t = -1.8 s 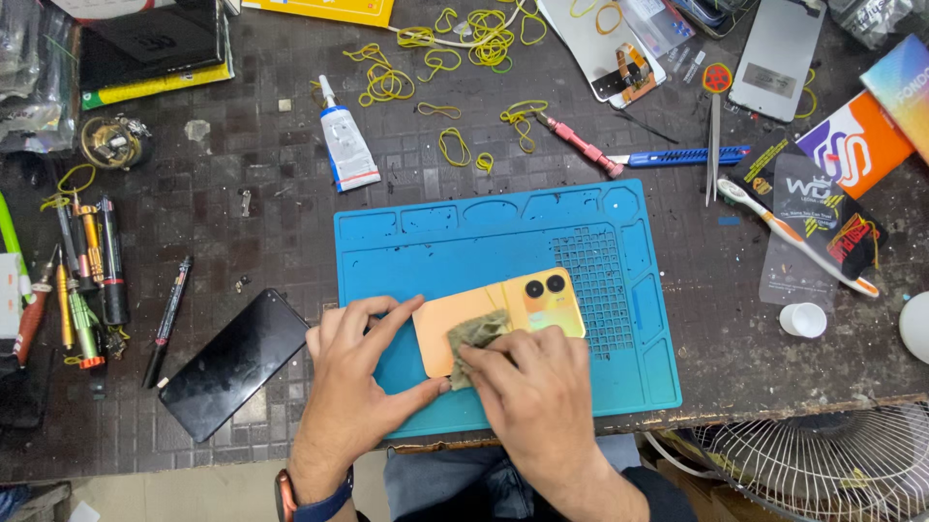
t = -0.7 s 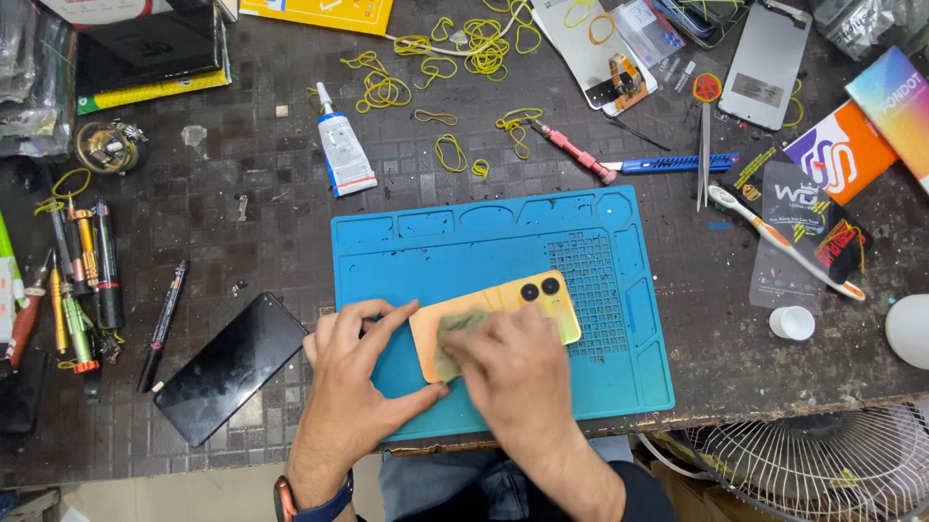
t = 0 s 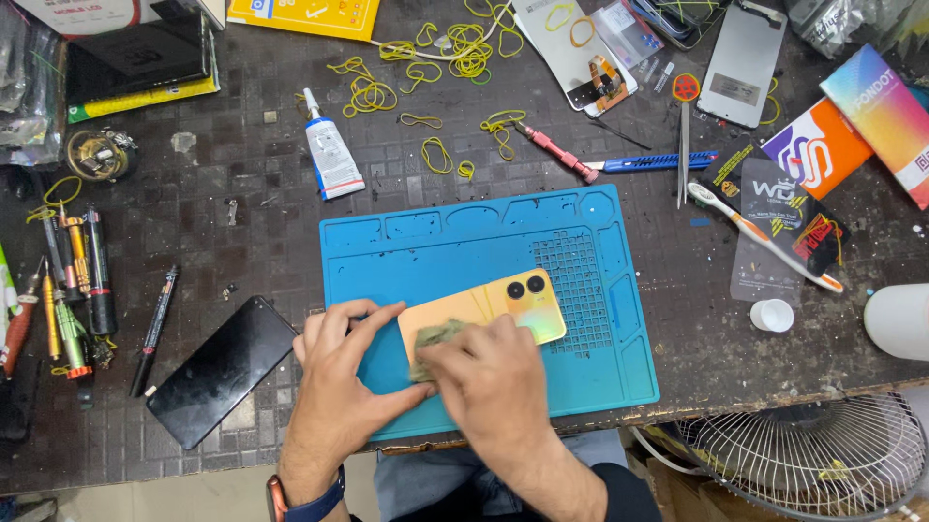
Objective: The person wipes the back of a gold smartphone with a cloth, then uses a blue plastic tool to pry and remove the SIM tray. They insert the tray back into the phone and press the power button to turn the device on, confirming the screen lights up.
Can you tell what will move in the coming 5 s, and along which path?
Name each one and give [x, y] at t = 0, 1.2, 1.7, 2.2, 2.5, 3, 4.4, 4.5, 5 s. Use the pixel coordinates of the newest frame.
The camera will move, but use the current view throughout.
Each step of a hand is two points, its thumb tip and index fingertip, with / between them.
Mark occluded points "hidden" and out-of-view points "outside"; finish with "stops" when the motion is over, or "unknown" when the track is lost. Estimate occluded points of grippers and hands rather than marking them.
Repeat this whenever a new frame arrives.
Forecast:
olive green cloth: [437, 348] [459, 351] [442, 305] [583, 329] [533, 301] [516, 314] [545, 318] [526, 350] [507, 328]
left hand: [427, 396]/[400, 310] [432, 400]/[392, 316] [430, 403]/[400, 315] [436, 407]/[400, 310] [454, 397]/[405, 292] [479, 380]/[453, 293] [476, 389]/[454, 300] [473, 392]/[453, 302] [469, 398]/[455, 306]
right hand: [427, 359]/[418, 346] [453, 360]/[449, 345] [437, 319]/[432, 304] [574, 340]/[576, 322] [528, 326]/[524, 304] [510, 343]/[505, 323] [533, 338]/[530, 320] [513, 368]/[509, 348] [499, 354]/[489, 332]

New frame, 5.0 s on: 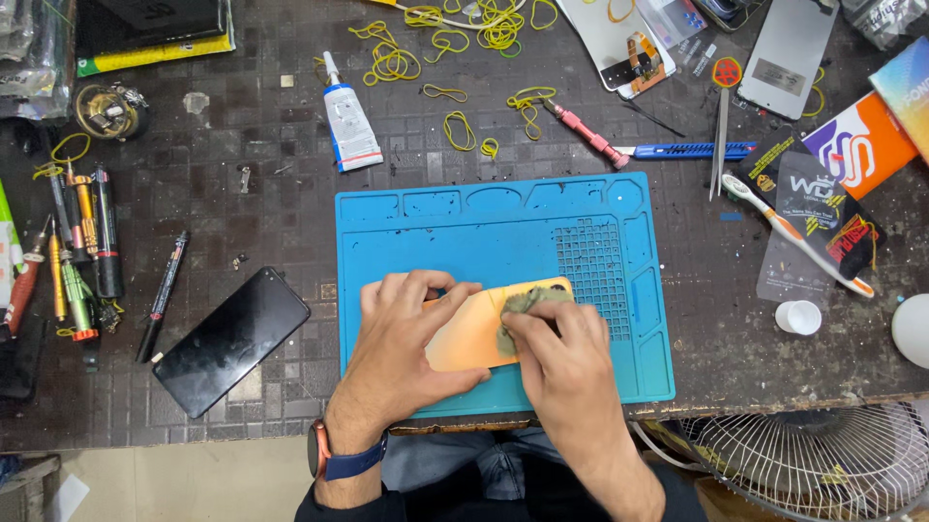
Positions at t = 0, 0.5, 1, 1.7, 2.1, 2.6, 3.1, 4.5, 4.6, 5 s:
olive green cloth: [528, 313] [487, 334] [461, 337] [552, 297] [559, 291] [561, 301] [567, 304] [567, 302] [562, 309] [573, 309]
left hand: [485, 382]/[477, 288] [484, 382]/[474, 269] [415, 355]/[418, 240] [497, 393]/[479, 289] [495, 390]/[484, 294] [494, 388]/[483, 289] [497, 383]/[486, 288] [498, 383]/[484, 287] [498, 384]/[484, 286] [491, 380]/[483, 285]
right hand: [518, 339]/[510, 317] [483, 362]/[474, 340] [456, 348]/[450, 334] [543, 297]/[546, 283] [544, 302]/[546, 286] [547, 299]/[545, 284] [552, 327]/[548, 308] [567, 333]/[545, 293] stops

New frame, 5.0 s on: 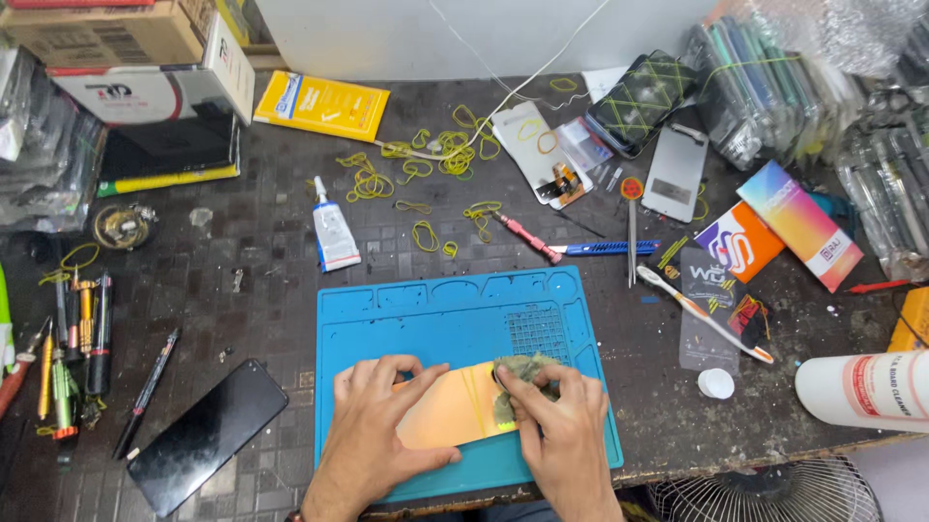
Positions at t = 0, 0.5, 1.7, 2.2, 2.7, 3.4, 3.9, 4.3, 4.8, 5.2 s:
olive green cloth: [523, 383] [529, 383] [555, 388] stops
light green smartphone: hidden [859, 214] [839, 229] [766, 400] [699, 435] [599, 387] [608, 372] [644, 358] [587, 367] [577, 390]
right hand: [517, 407]/[502, 371] [517, 403]/[504, 365] [861, 312]/[919, 278] [837, 342]/[783, 335] [683, 342]/[649, 353] [656, 347]/[631, 309] [673, 356]/[652, 322] [681, 343]/[630, 300] [645, 359]/[577, 328] [633, 375]/[552, 346]

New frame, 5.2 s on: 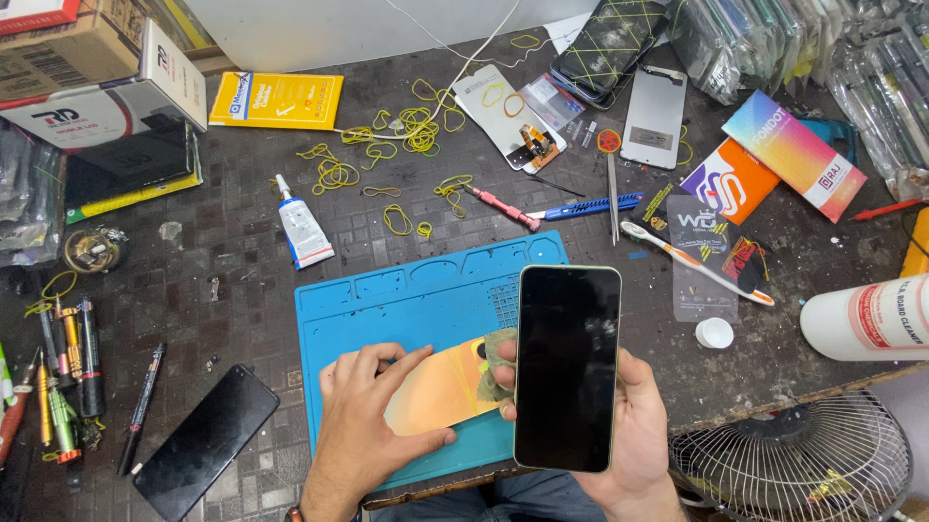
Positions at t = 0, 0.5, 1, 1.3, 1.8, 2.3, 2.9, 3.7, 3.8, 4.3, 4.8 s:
light green smartphone: [568, 367] [564, 389] [554, 377] [554, 391] [551, 388] [557, 384] [560, 384] [586, 365] [600, 355] [643, 345] [643, 319]
right hand: [617, 347]/[533, 323] [614, 362]/[528, 332] [560, 440]/[550, 316] [581, 412]/[547, 325] [567, 425]/[552, 323] [557, 438]/[562, 322] [577, 407]/[565, 324] [607, 412]/[590, 311] [622, 382]/[613, 317] [675, 335]/[672, 309] [638, 320]/[684, 279]

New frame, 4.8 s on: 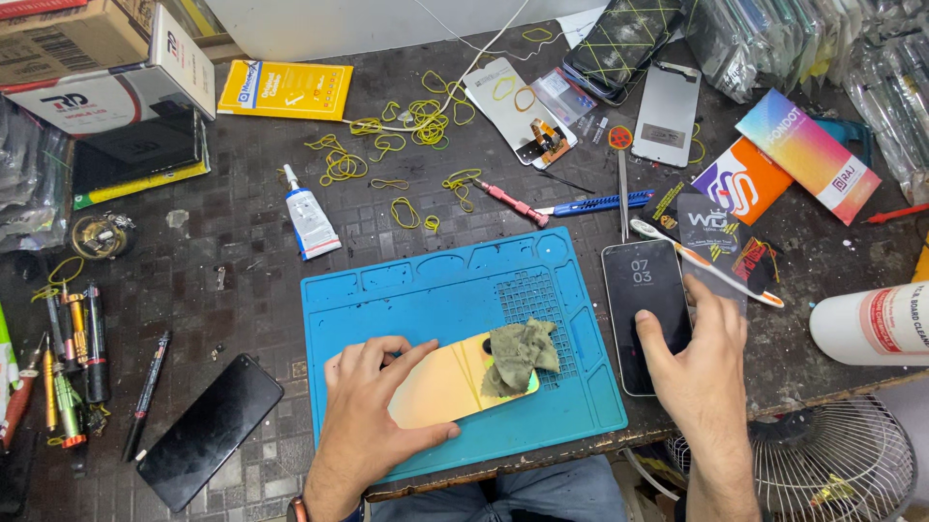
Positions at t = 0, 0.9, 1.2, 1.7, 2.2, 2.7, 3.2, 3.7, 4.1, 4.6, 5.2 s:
gold smartphone: [460, 378] [456, 380] [456, 380] [455, 383] [454, 373] [361, 269] [282, 114] [269, 84] [268, 79] [286, 86] [286, 86]
olive green cloth: [520, 357] [503, 366] [500, 374] [505, 402] [533, 396] [537, 396] [532, 395] [530, 399] [517, 396] [668, 192] [656, 196]
left hand: [453, 436]/[432, 347] [453, 436]/[430, 348] [452, 436]/[430, 346] [449, 435]/[428, 355] [439, 418]/[411, 348] [378, 318]/[333, 277] [255, 109]/[314, 108] [249, 81]/[277, 65] [271, 82]/[283, 76] [322, 66]/[327, 70] [394, 214]/[419, 205]
right hand: [643, 319]/[691, 279] [486, 405]/[495, 344] [478, 410]/[488, 351] [498, 409]/[508, 388] [524, 397]/[534, 393] [527, 394]/[538, 392] [522, 390]/[534, 391] [521, 394]/[533, 392] [516, 402]/[515, 376] [689, 295]/[762, 256] [601, 369]/[687, 304]

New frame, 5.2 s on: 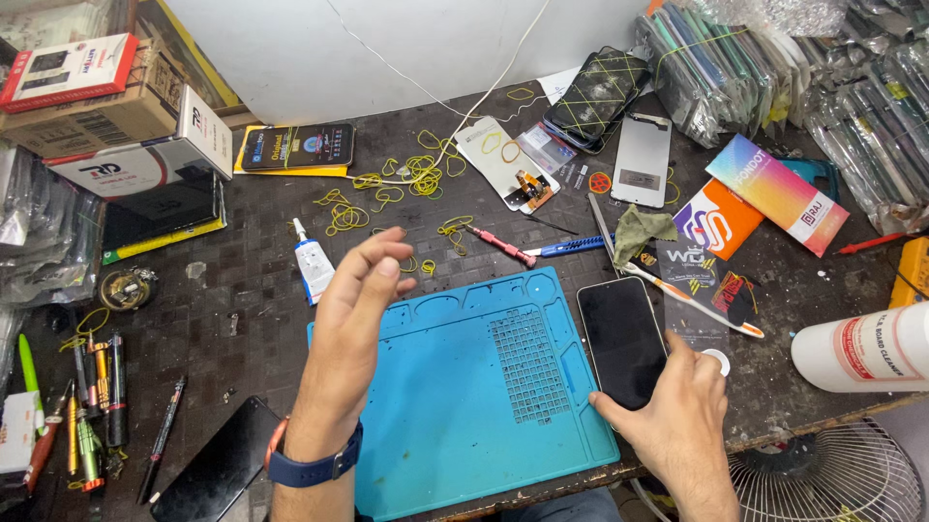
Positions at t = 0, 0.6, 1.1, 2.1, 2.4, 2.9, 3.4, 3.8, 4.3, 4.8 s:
light green smartphone: [626, 345] [577, 406] [475, 458] [467, 422] [445, 433] [430, 431] stops
blue plastic utility knife: [572, 246] [572, 246] [572, 246] [572, 246] [572, 246] [572, 246] [555, 258] [558, 274] [562, 295] [609, 366]
metal tweezers: [604, 232] [604, 232] [604, 232] [604, 232] [604, 232] [604, 232] [577, 227] stops
left hand: [385, 264]/[408, 253] [546, 424]/[587, 392] [477, 454]/[484, 399] [487, 412]/[466, 369] [457, 422]/[445, 372] [430, 422]/[428, 402] [435, 423]/[431, 366] [438, 420]/[435, 368] [434, 418]/[433, 373] [436, 416]/[433, 386]
right hand: [594, 402]/[672, 334] [585, 446]/[615, 399] [550, 518]/[597, 436] [501, 505]/[491, 475] [505, 479]/[496, 478] [638, 326]/[651, 306] [551, 290]/[547, 260] [535, 260]/[539, 248] [555, 223]/[550, 218] [556, 352]/[532, 337]

